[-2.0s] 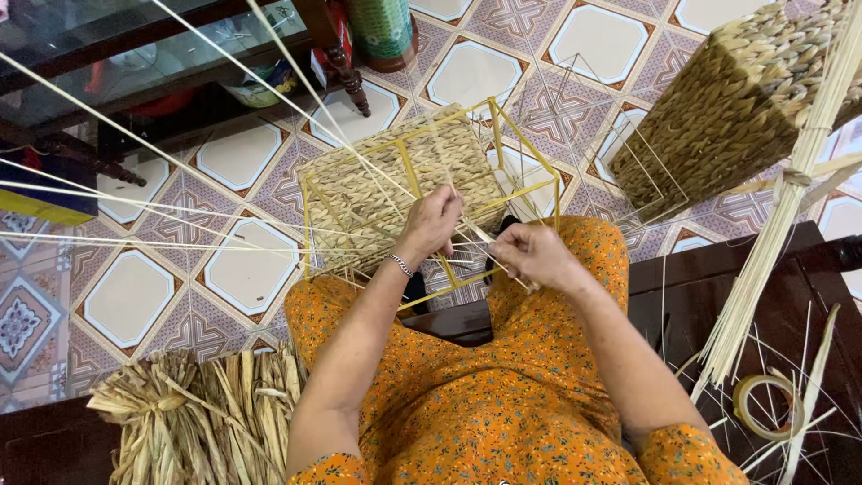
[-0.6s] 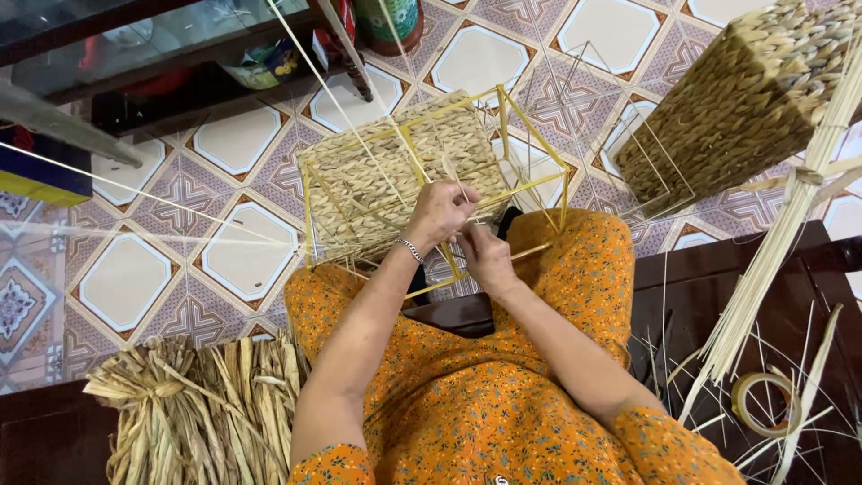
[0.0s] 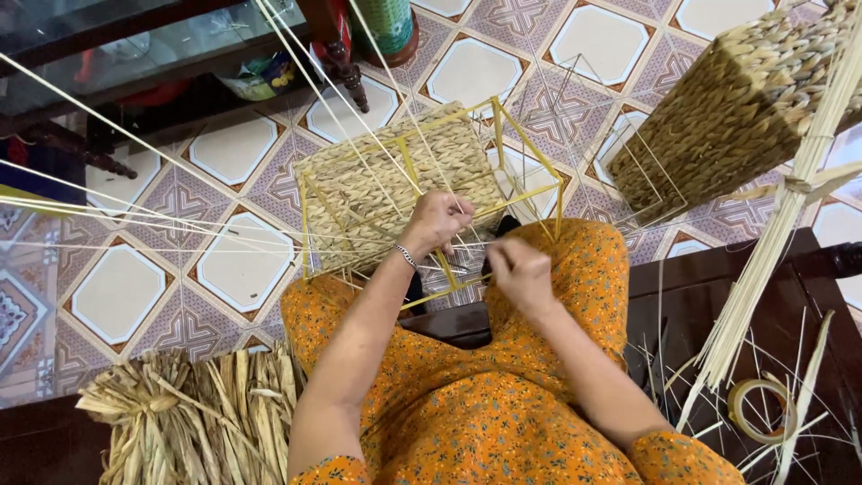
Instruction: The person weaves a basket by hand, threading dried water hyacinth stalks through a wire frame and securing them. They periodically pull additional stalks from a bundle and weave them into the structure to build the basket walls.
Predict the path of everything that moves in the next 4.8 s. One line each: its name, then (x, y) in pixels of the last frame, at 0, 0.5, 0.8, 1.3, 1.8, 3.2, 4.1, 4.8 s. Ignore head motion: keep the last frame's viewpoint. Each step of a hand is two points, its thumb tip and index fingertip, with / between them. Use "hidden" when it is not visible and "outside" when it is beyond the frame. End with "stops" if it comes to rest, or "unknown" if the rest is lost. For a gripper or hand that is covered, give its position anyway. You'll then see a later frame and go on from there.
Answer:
flat dried water hyacinth strip: (488, 251) (492, 242) (479, 236) (476, 219) (501, 218) (565, 179) (493, 228) (526, 273)
thin pale stick: (397, 92) (432, 100) (442, 136) (400, 100) (382, 91) (325, 96) hidden hidden
left hand: (467, 217)/(473, 213) (471, 215)/(474, 216) (470, 212)/(472, 213) (461, 231)/(469, 199) (474, 221)/(471, 193) (477, 222)/(474, 197) (469, 212)/(468, 189) (474, 222)/(444, 181)
right hand: (487, 253)/(486, 250) (481, 241)/(492, 243) (475, 245)/(482, 235) (482, 228)/(482, 230) (504, 227)/(506, 203) (486, 170)/(494, 165) (504, 249)/(514, 257) (731, 268)/(767, 262)

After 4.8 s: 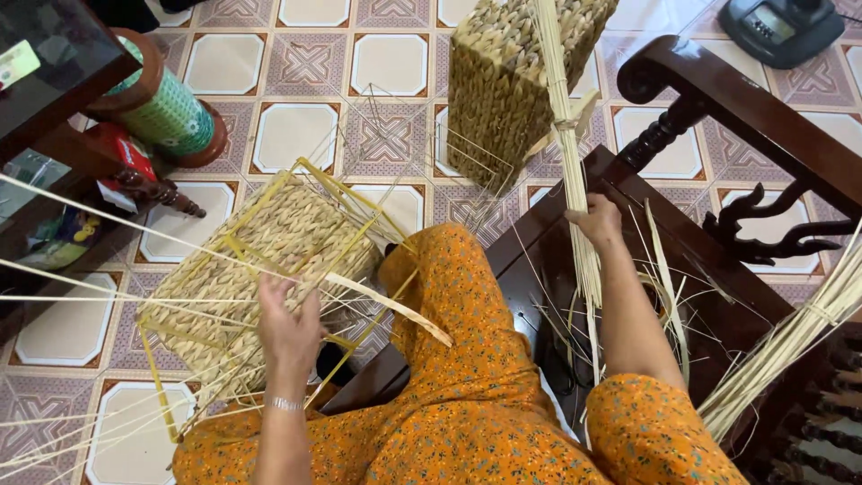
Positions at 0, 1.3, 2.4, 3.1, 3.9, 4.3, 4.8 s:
tied bundle of thin pale sticks: (564, 127) (550, 98) (546, 137) stops
flat dried water hyacinth strip: (391, 304) (391, 304) (391, 304) (391, 304) (343, 249) (299, 185) (332, 273)
thin pale stick: hidden (446, 273) (280, 262) (220, 189) (202, 202) (176, 183) (177, 176)
left hand: (317, 290)/(272, 264) (383, 388)/(385, 386) (266, 239)/(269, 238) (278, 242)/(279, 239) (319, 268)/(310, 260) (324, 264)/(321, 253) (326, 265)/(330, 262)
right hand: (570, 210)/(592, 193) (545, 198)/(548, 191) (362, 279)/(356, 270) (335, 284)/(339, 276) (329, 221)/(320, 230) (348, 262)/(350, 263) (349, 277)/(350, 271)

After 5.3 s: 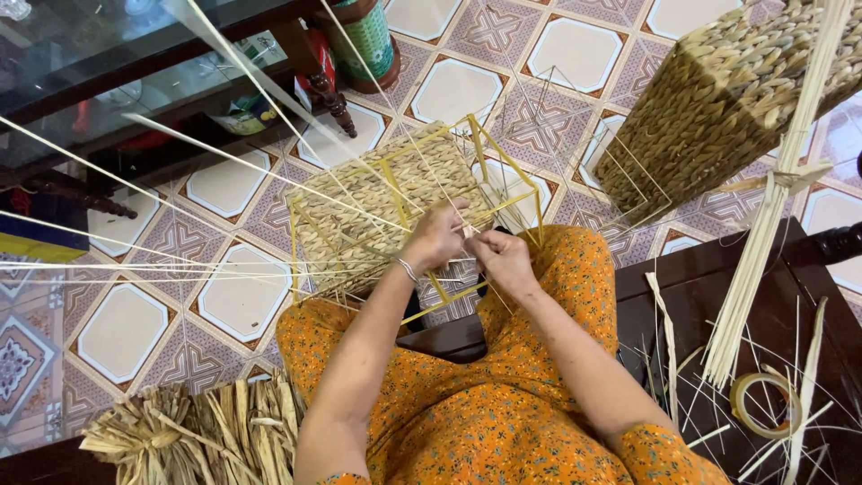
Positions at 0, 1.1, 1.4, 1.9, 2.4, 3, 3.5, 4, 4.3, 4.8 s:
tied bundle of thin pale sticks: (781, 179) (781, 179) (781, 179) (781, 179) (781, 179) (781, 179) (781, 179) (771, 190) (785, 164) (741, 126)
flat dried water hyacinth strip: (470, 233) (487, 210) (476, 210) (494, 232) (487, 209) (493, 229) (501, 273) (499, 258) stops
thin pale stick: (384, 94) (398, 96) (440, 98) hidden hidden hidden hidden hidden hidden hidden
left hand: (458, 241)/(464, 204) (475, 229)/(465, 215) (474, 228)/(471, 218) (474, 231)/(475, 220) (475, 232)/(480, 215) (452, 236)/(448, 220) (472, 231)/(486, 220) (476, 225)/(484, 221) (493, 227)/(492, 209) (598, 298)/(595, 299)
right hand: (471, 245)/(467, 250) (493, 198)/(503, 197) (471, 193)/(483, 185) (504, 244)/(508, 232) (489, 186)/(488, 182) (504, 238)/(505, 239) (510, 279)/(505, 265) (719, 277)/(752, 273) (704, 260)/(702, 256) (636, 252)/(641, 237)

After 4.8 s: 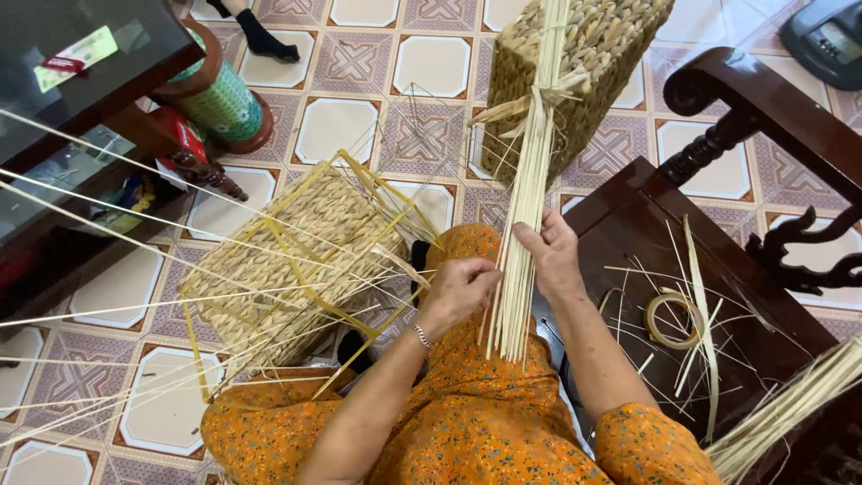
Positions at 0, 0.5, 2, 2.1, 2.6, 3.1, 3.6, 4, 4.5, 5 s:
yellow wire basket frame: (312, 272) (312, 272) (307, 259) (309, 259) (300, 260) (304, 259) (304, 259) (303, 258) (307, 257) (309, 256)
tied bundle of thin pale sticks: (543, 97) (591, 80) (612, 127) stops
flat dried water hyacinth strip: (401, 265) (401, 265) (407, 264) (408, 261) (416, 250) (358, 181) (385, 246) stops
thin pale stick: (498, 269) (474, 267) (283, 133) (265, 137) (302, 162) (230, 124) (223, 140) (218, 152) (203, 144) (192, 143)
left hand: (499, 278)/(500, 279) (422, 350)/(423, 351) (363, 222)/(367, 229) (350, 213)/(353, 215) (361, 224)/(365, 233) (372, 227)/(367, 221) (376, 236)/(379, 231) (375, 232)/(375, 230) (375, 230)/(374, 221) (378, 236)/(375, 219)
right hand: (519, 226)/(521, 210) (576, 183)/(579, 184) (394, 257)/(390, 249) (396, 254)/(391, 245) (404, 241)/(409, 252) (404, 198)/(389, 228) (383, 255)/(393, 248) (376, 256)/(391, 240) (379, 254)/(390, 250) (387, 247)/(390, 249)

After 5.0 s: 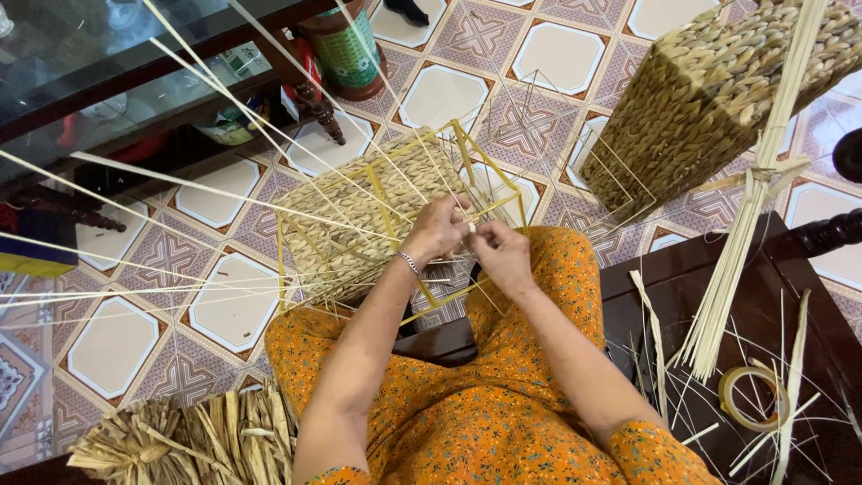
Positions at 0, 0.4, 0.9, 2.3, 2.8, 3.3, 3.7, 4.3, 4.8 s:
tied bundle of thin pale sticks: (760, 175) (760, 175) (760, 175) (760, 175) (760, 175) (760, 175) (760, 175) (760, 175) (744, 164)
flat dried water hyacinth strip: (471, 229) (469, 227) (480, 257) (483, 226) (472, 203) (480, 218) (488, 220) (482, 202) (482, 202)
thin pale stick: (329, 97) (356, 98) (335, 107) (324, 111) (326, 112) (325, 110) hidden hidden hidden
left hand: (467, 225)/(468, 207) (458, 244)/(460, 210) (461, 237)/(475, 200) (468, 230)/(478, 227) (477, 223)/(470, 207) (468, 216)/(472, 223) (454, 222)/(452, 213) (464, 226)/(475, 216) (466, 221)/(474, 207)
right hand: (472, 238)/(474, 240) (482, 229)/(484, 230) (475, 245)/(475, 237) (491, 231)/(501, 222) (479, 192)/(481, 188) (489, 226)/(496, 219) (493, 230)/(496, 236) (582, 242)/(579, 239) (682, 268)/(688, 262)

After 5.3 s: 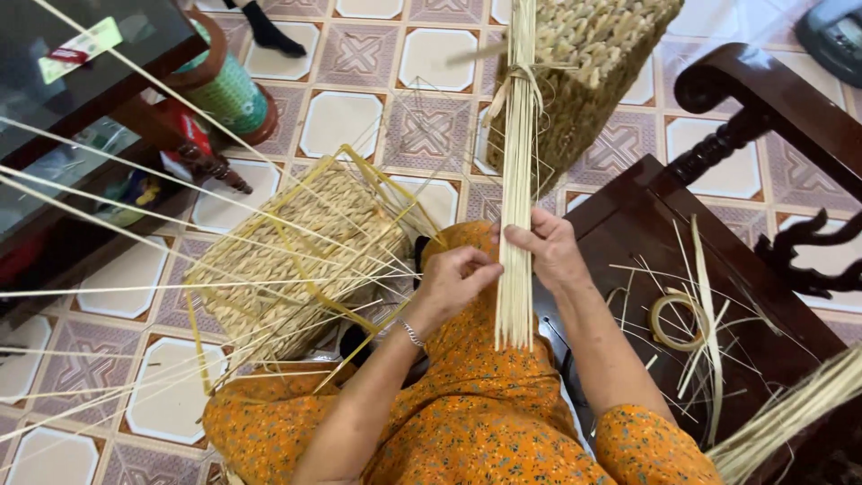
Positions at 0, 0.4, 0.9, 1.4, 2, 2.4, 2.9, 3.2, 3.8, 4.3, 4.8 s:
tied bundle of thin pale sticks: (520, 78) (494, 87) (495, 90) (509, 89) (510, 85) (533, 85) (595, 120) (661, 104) (606, 144) stops
thin pale stick: hidden hidden (464, 256) (469, 265) (468, 267) (479, 237) (463, 254) (424, 329) (230, 148) (251, 160) (253, 144)
left hand: (495, 268)/(491, 265) (479, 269)/(479, 270) (464, 264)/(463, 258) (476, 270)/(474, 278) (461, 267)/(466, 266) (455, 279)/(460, 282) (362, 366)/(366, 366) (368, 400)/(375, 392) (315, 221)/(320, 219) (372, 216)/(365, 215) (372, 217)/(379, 217)
right hand: (510, 230)/(504, 216) (490, 235)/(488, 220) (488, 240)/(489, 216) (483, 240)/(485, 217) (483, 238)/(488, 212) (500, 223)/(511, 208) (629, 205)/(640, 201) (638, 207)/(648, 201) (526, 223)/(524, 220) (404, 246)/(399, 229) (402, 247)/(405, 240)

